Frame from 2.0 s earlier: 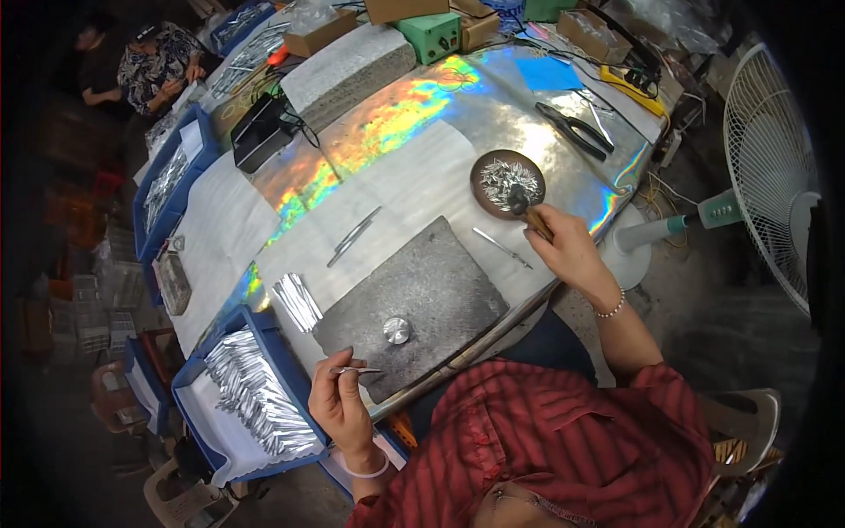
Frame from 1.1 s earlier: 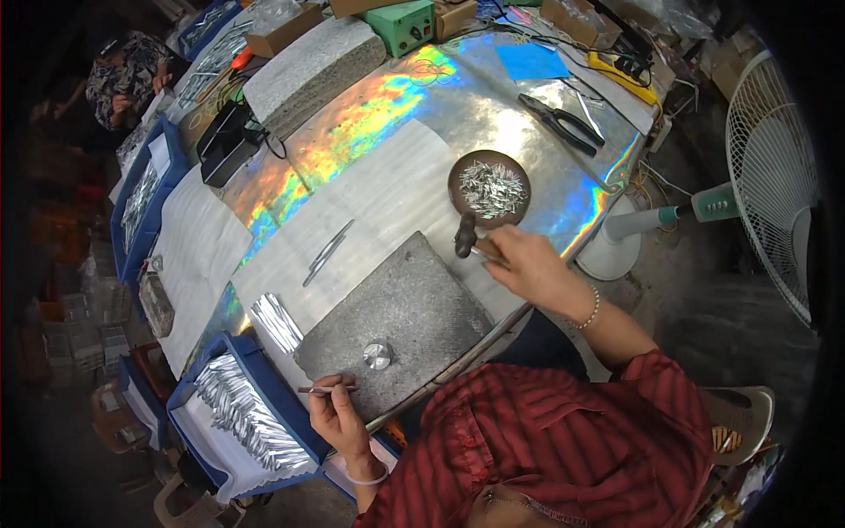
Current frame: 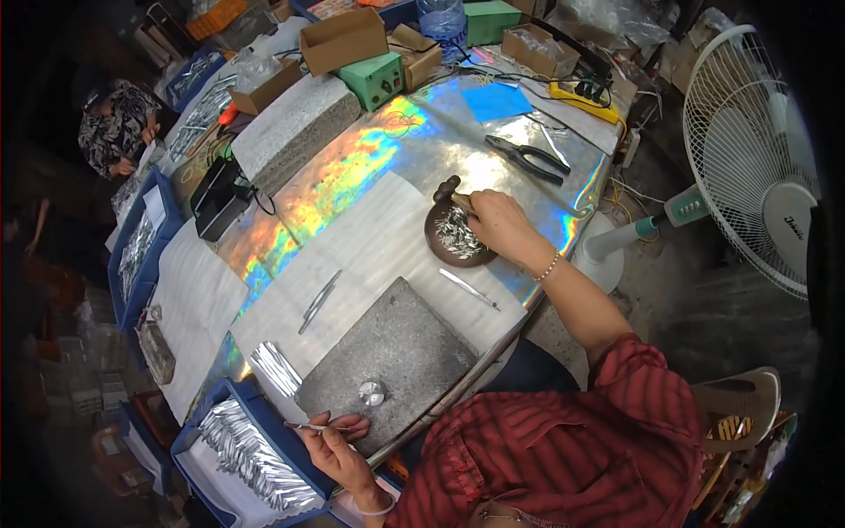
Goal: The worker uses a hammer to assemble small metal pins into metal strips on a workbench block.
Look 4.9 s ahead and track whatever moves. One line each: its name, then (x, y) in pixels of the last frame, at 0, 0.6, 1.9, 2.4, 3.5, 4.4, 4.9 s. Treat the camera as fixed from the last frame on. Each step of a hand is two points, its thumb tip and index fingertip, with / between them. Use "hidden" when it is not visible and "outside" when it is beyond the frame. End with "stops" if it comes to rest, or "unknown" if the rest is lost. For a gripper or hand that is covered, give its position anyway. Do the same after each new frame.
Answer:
ball-peen hammer with wooden handle: (459, 199) (480, 185) (412, 378) (402, 401) (386, 422) (413, 443) (403, 446)
slim silver metal strip: (317, 426) (311, 420) (361, 408) (356, 411) (300, 437) (328, 460) (342, 471)
left hand: (325, 427)/(325, 416) (337, 421)/(320, 405) (369, 413)/(377, 401) (369, 413)/(376, 404) (308, 432)/(311, 424) unknown
right hand: (478, 217)/(480, 210) (476, 204)/(491, 203) (400, 410)/(399, 402) (407, 420)/(395, 395) (402, 432)/(393, 418) (432, 434)/(414, 421) (419, 430)/(418, 425)

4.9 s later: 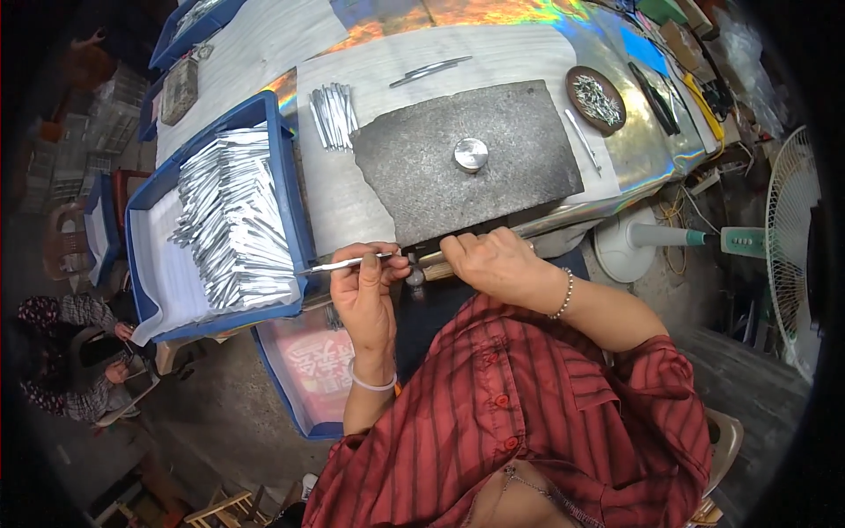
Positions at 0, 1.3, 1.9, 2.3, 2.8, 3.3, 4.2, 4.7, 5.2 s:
ball-peen hammer with wooden handle: (433, 271) (483, 253) (642, 107) (579, 114) (553, 118) (536, 127) (524, 145) (536, 143) (533, 151)
slim silver metal strip: (349, 263) (348, 279) (366, 237) (401, 182) (410, 165) (441, 159) (418, 171) (406, 159) (415, 164)
small silver pin: hidden hidden hidden hidden (514, 147) (498, 166) (465, 185) (464, 170) hidden
left hand: (370, 258)/(371, 249) (372, 271)/(375, 265) (401, 234)/(400, 229) (443, 186)/(442, 181) (452, 174)/(455, 169) (456, 166)/(469, 162) (430, 178)/(441, 173) (447, 164)/(448, 161) (454, 164)/(456, 166)
right hand: (464, 258)/(467, 250) (509, 259)/(503, 233) (619, 114)/(614, 104) (556, 133)/(546, 123) (527, 146)/(522, 137) (513, 157)/(511, 163) (506, 172)/(510, 140) (528, 169)/(520, 145) (526, 177)/(521, 162)

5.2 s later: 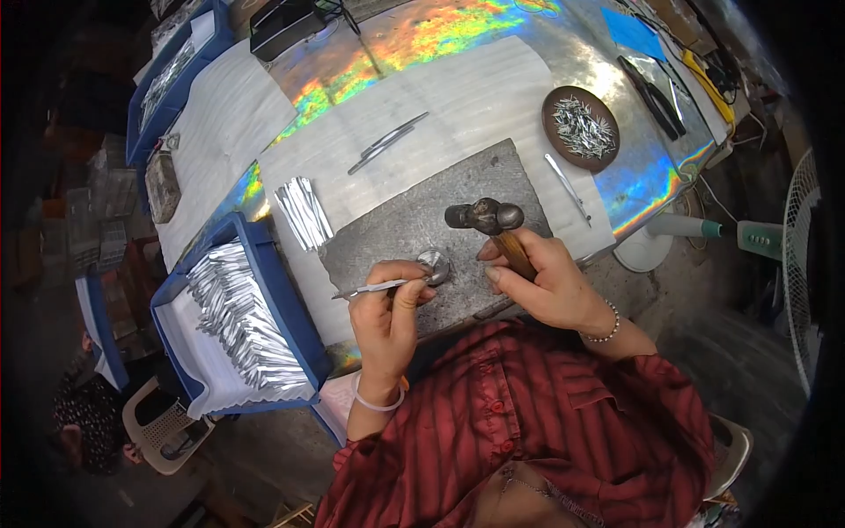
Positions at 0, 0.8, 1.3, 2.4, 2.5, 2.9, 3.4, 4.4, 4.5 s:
ball-peen hammer with wooden handle: (502, 238) (500, 238) (499, 240) (493, 239) (495, 241) (413, 370) (475, 334) (476, 363) (487, 361)
slim silver metal strip: (379, 286) (374, 284) (375, 280) (424, 296) (430, 296) (436, 295) (445, 284) (439, 292) (419, 295)
left hand: (416, 278)/(420, 276) (415, 277)/(417, 274) (417, 275)/(419, 272) (434, 285)/(434, 274) (431, 288)/(436, 273) (456, 307)/(446, 280) (434, 286)/(440, 281) (435, 295)/(438, 282) (432, 294)/(433, 286)
right hand: (494, 274)/(490, 252) (496, 276)/(490, 249) (496, 274)/(490, 251) (490, 270)/(490, 248) (491, 274)/(490, 254) (456, 345)/(450, 332) (545, 370)/(515, 301) (556, 368)/(515, 316) (558, 364)/(521, 307)

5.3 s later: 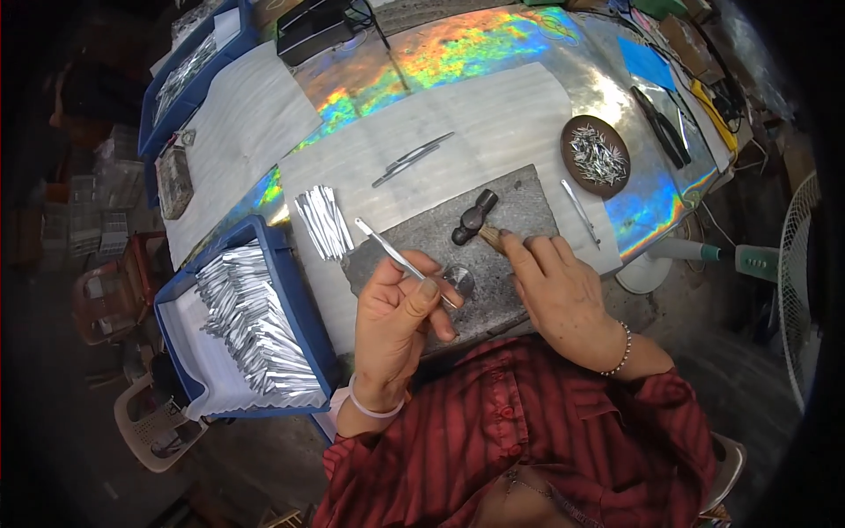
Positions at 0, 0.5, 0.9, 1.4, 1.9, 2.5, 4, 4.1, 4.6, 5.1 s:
slim silver metal strip: (403, 261) (420, 287) (451, 300) (495, 310) (500, 312) (507, 322) (549, 336) (549, 332) (453, 296) (471, 298)
slim silver metal strip with pin tip: (580, 213) (569, 197) (595, 213) (521, 307) (513, 309) (515, 316) (559, 326) (559, 322) (585, 236) (579, 222)
left hand: (428, 282)/(431, 268) (430, 287)/(437, 277) (450, 302)/(459, 282) (489, 319)/(489, 305) (496, 328)/(492, 316) (514, 305)/(512, 298) (569, 313)/(561, 307) (568, 307)/(562, 303) (450, 287)/(449, 274) (450, 296)/(443, 295)
right hand: (529, 281)/(513, 243) (581, 218)/(582, 209) (599, 225)/(601, 214) (514, 318)/(515, 303) (509, 322)/(514, 303) (503, 269)/(522, 273) (569, 270)/(577, 278) (568, 264)/(574, 271) (570, 197)/(581, 190) (501, 309)/(492, 282)

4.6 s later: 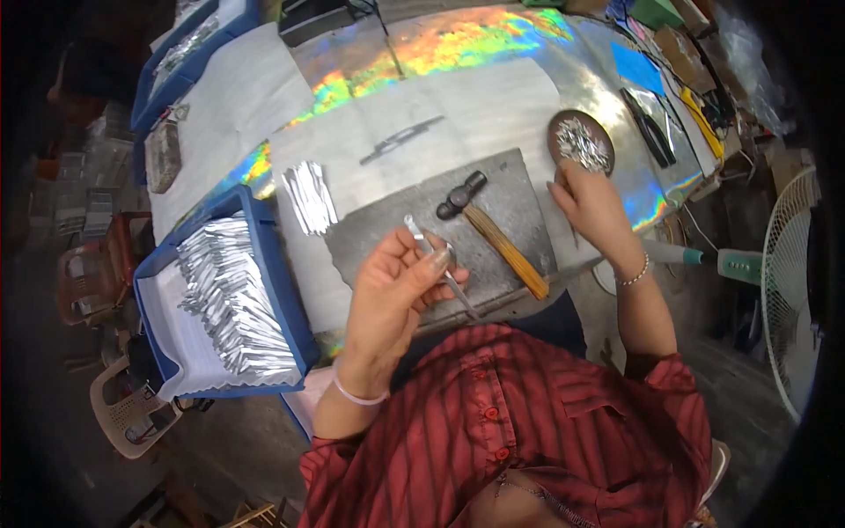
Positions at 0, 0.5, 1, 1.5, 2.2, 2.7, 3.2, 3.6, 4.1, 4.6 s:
slim silver metal strip: (438, 265) (457, 268) (467, 307) (470, 307) (457, 319) (454, 329) (432, 304) (350, 289) (271, 253) (299, 196)
left hand: (436, 256)/(436, 244) (436, 264)/(429, 264) (470, 325)/(463, 312) (472, 328)/(475, 307) (468, 341)/(459, 314) (454, 341)/(460, 321) (416, 326)/(425, 309) (327, 286)/(338, 267) (264, 240)/(253, 224) (304, 190)/(289, 189)
right hand: (558, 186)/(568, 180) (486, 280)/(478, 253) (460, 287)/(472, 290) (459, 291)/(470, 299) (444, 296)/(441, 301) (433, 308)/(439, 309) (433, 286)/(434, 283) (447, 307)/(437, 281) (513, 284)/(506, 276) (512, 314)/(509, 305)

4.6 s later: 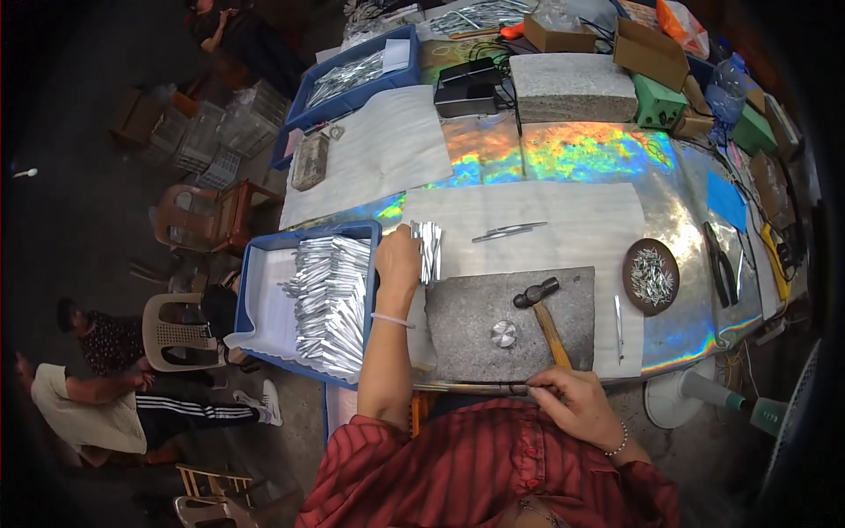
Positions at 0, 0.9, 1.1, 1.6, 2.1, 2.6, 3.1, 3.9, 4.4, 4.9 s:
ball-peen hammer with wooden handle: (549, 330) (549, 330) (549, 330) (549, 330) (559, 322) (561, 316) (602, 338) (682, 288) (661, 254) (680, 255)
slim silver metal strip: (516, 227) (516, 227) (516, 227) (516, 227) (538, 225) (529, 187) (541, 357) (449, 340) (452, 335) (454, 330)
left hand: (419, 242)/(407, 236) (419, 252)/(410, 231) (439, 266)/(430, 237) (483, 210)/(479, 200) (526, 227)/(521, 223) (525, 194)/(520, 188) (524, 372)/(523, 363) (454, 345)/(454, 337) (467, 338)/(469, 333) (470, 338)/(471, 332)
right hand: (538, 392)/(539, 385) (524, 398)/(524, 388) (529, 400)/(530, 388) (573, 364)/(577, 350) (560, 365)/(570, 325) (577, 348)/(576, 317) (560, 374)/(569, 342) (669, 299)/(670, 295) (661, 278)/(667, 280) (673, 272)/(679, 279)

